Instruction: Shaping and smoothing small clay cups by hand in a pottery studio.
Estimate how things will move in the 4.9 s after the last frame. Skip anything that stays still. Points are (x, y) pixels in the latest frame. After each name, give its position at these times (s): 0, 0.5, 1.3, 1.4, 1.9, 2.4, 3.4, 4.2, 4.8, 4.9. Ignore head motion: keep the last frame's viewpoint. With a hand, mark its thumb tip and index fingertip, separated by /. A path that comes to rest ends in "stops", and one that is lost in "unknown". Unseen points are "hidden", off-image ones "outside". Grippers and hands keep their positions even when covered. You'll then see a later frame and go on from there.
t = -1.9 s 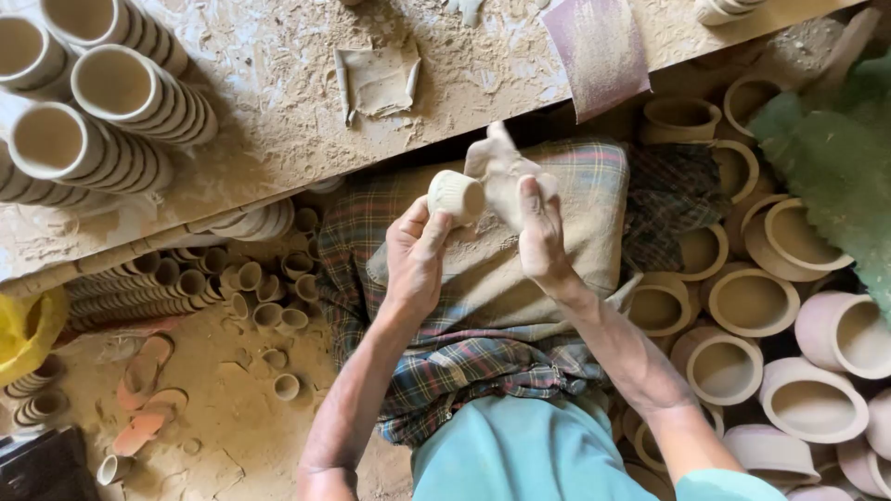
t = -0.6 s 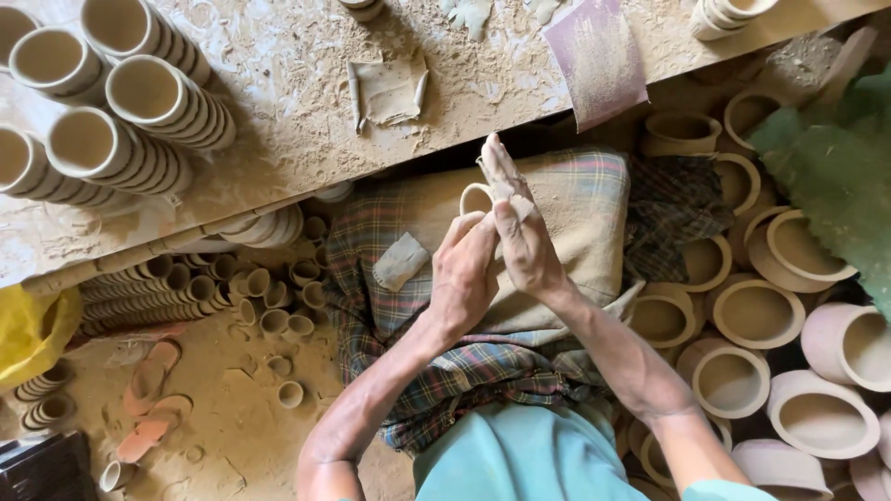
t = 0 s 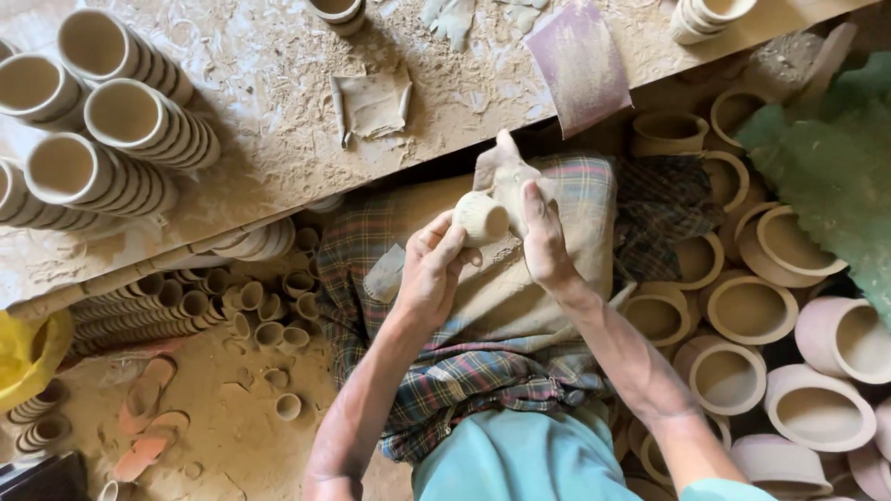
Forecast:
small clay cup: (480, 218) (476, 204) (484, 215) (470, 202) (500, 234) (479, 240) (462, 236) (463, 254) (440, 251) (440, 254)
worn beige sandpaper piece: (507, 178) (493, 195) (547, 200) (554, 198) (566, 225) (589, 227) (576, 234) (561, 239) (573, 304) (573, 304)
left hand: (461, 224)/(477, 209) (477, 232)/(488, 233) (469, 225)/(481, 212) (456, 219)/(463, 214) (506, 264)/(493, 250) (485, 262)/(476, 216) (472, 246)/(450, 216) (435, 224)/(476, 243) (411, 226)/(447, 235) (410, 227)/(446, 236)
right hand: (533, 182)/(499, 161) (492, 220)/(484, 161) (577, 202)/(536, 192) (582, 205)/(546, 181) (594, 217)/(557, 206) (617, 225)/(582, 207) (597, 232)/(565, 207) (594, 241)/(573, 264) (579, 290)/(576, 282) (577, 287)/(583, 267)

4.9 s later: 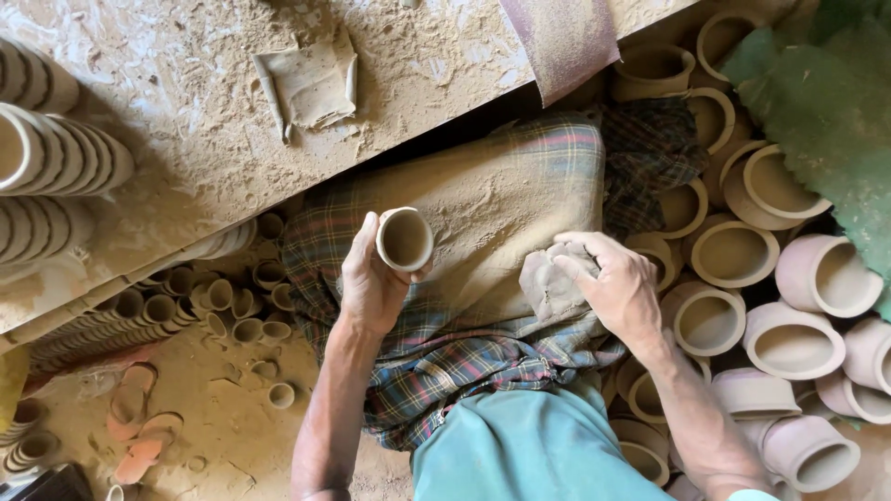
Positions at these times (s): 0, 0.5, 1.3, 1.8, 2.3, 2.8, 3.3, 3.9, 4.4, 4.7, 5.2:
small clay cup: (405, 239) (319, 261) (286, 279) (330, 260) (370, 255) (373, 223) (390, 223) (382, 240) (388, 245) (415, 214) (410, 207)
worn beige sandpaper piece: (554, 283) (527, 294) stops
small gray-blue sandpaper piece: (342, 284) (342, 284) (302, 292) (337, 259) hidden hidden hidden hidden (388, 285) hidden hidden
left hand: (367, 213)/(409, 219) (264, 255)/(314, 230) (226, 273)/(275, 247) (284, 234)/(339, 231) (343, 226)/(382, 230) (337, 193)/(379, 198) (369, 225)/(393, 199) (352, 223)/(391, 205) (386, 231)/(401, 210) (396, 169)/(421, 193) (382, 164)/(414, 178)
right hand: (559, 261)/(564, 238) (419, 296)/(413, 244) (357, 267)/(356, 270) (413, 245)/(388, 226) (396, 267)/(368, 265) (385, 252)/(372, 241) (417, 244)/(424, 265) (441, 253)/(440, 267) (415, 238)/(396, 249) (419, 235)/(419, 234) (416, 238)/(410, 232)

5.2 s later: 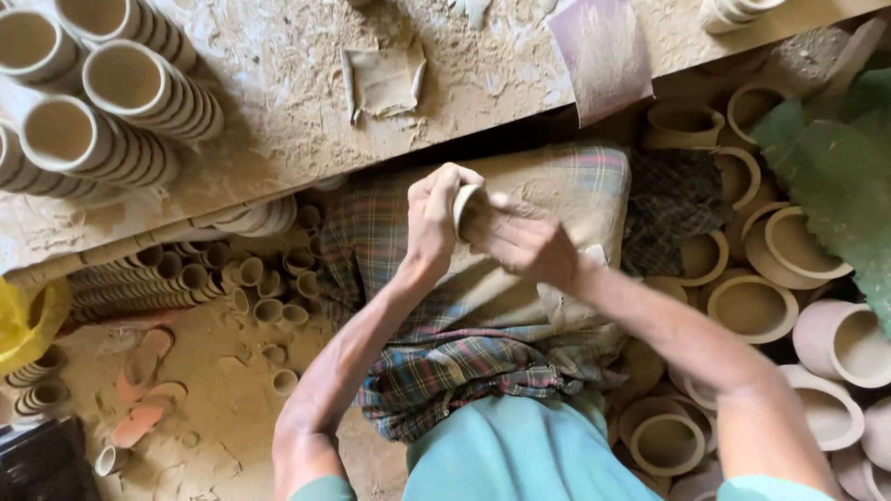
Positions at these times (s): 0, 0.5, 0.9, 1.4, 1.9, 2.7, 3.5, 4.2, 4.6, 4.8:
small clay cup: (469, 213) (480, 215) (483, 235) (482, 208) (494, 208) (499, 209) (452, 211) (462, 204) (470, 209) (476, 215)
left hand: (452, 172)/(476, 188) (471, 207)/(484, 198) (490, 220)/(499, 205) (468, 167)/(490, 185) (483, 171)/(500, 182) (495, 172)/(510, 192) (438, 165)/(466, 184) (451, 160)/(476, 179) (465, 163)/(485, 184) (476, 172)/(489, 193)
right hand: (472, 240)/(467, 234) (488, 239)/(477, 253) (505, 238)/(484, 249) (481, 233)/(477, 227) (496, 233)/(491, 227) (498, 236)/(492, 236) (482, 229)/(467, 217) (492, 226)/(485, 207) (472, 231)/(460, 213) (474, 244)/(466, 221)

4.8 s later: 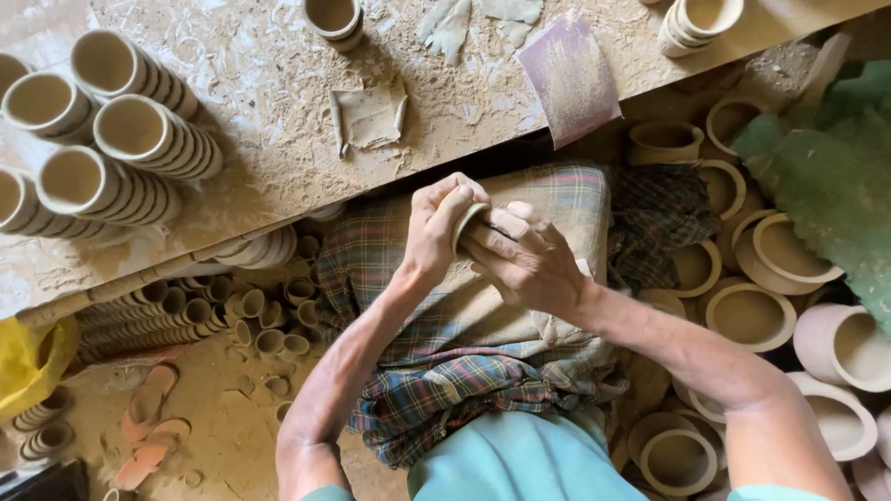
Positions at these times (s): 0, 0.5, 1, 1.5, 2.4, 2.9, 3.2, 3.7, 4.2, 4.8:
small clay cup: (471, 230) (472, 226) (476, 221) (475, 216) (474, 206) (466, 205) (474, 217) (486, 198) (478, 203) (469, 215)
left hand: (468, 188)/(482, 208) (466, 183)/(486, 203) (471, 184)/(491, 200) (468, 174)/(488, 188) (469, 172)/(483, 186) (456, 159)/(479, 174) (472, 171)/(488, 189) (472, 172)/(488, 187) (470, 175)/(483, 181) (486, 191)/(478, 186)
right hand: (469, 257)/(461, 236) (479, 240)/(467, 226) (469, 251)/(467, 232) (470, 254)/(470, 232) (465, 243)/(466, 225) (488, 229)/(475, 210) (472, 244)/(469, 219) (460, 242)/(453, 233) (486, 236)/(462, 239) (503, 201)/(464, 201)

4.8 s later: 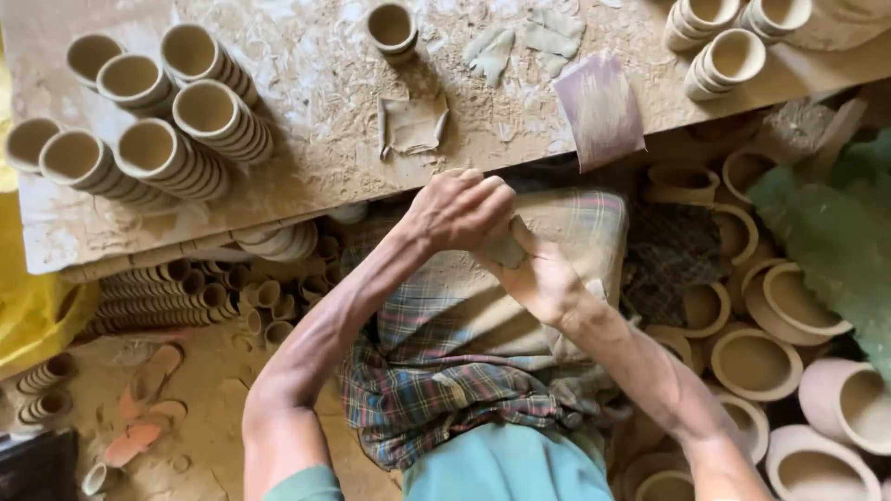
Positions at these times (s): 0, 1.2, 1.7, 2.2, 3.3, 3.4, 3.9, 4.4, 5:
small clay cup: (490, 225) (454, 271) (423, 242) outside (27, 169) stops
small gray-blue sandpaper piece: (504, 249) hidden (503, 276) (565, 279) (593, 318) (615, 319) (595, 312) (511, 315) (427, 337)
small clay cup: (391, 26) (391, 26) (391, 26) (391, 26) (391, 26) (395, 52) (433, 104) (395, 221) (398, 291)
left hand: (507, 206)/(500, 200) (443, 241)/(462, 251) (450, 233)/(427, 217) outside (399, 78)/(387, 55) (375, 74)/(378, 79) (399, 111)/(418, 112) (354, 221)/(394, 201) (356, 284)/(385, 286)
right hand: (522, 217)/(485, 214) (455, 295)/(452, 278) (527, 261)/(492, 258) (594, 270)/(559, 261) (617, 318)/(576, 301) (643, 324)/(601, 308) (620, 314)/(586, 303) (523, 328)/(506, 309) (418, 350)/(430, 322)

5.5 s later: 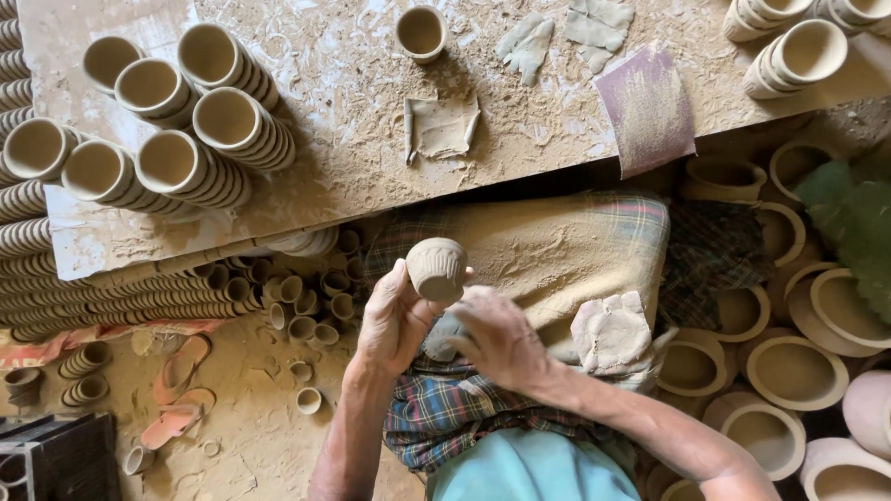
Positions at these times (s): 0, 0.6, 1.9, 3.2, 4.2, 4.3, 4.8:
worn beige sandpaper piece: (610, 333) (610, 333) (587, 277) (572, 286) (548, 308) (562, 300) (576, 283)
small clay cup: (436, 269) (514, 275) (510, 282) (529, 266) hidden hidden hidden
left hand: (395, 261)/(440, 251) (481, 267)/(514, 267) (508, 284)/(513, 263) (546, 298)/(532, 243) (545, 271)/(559, 261) (544, 266)/(556, 271) (553, 279)/(563, 278)
right hand: (445, 340)/(456, 318) (530, 271)/(519, 263) (612, 292)/(596, 268) (570, 240)/(543, 245) (547, 291)/(531, 279) (558, 296)/(538, 276) (589, 227)/(555, 242)

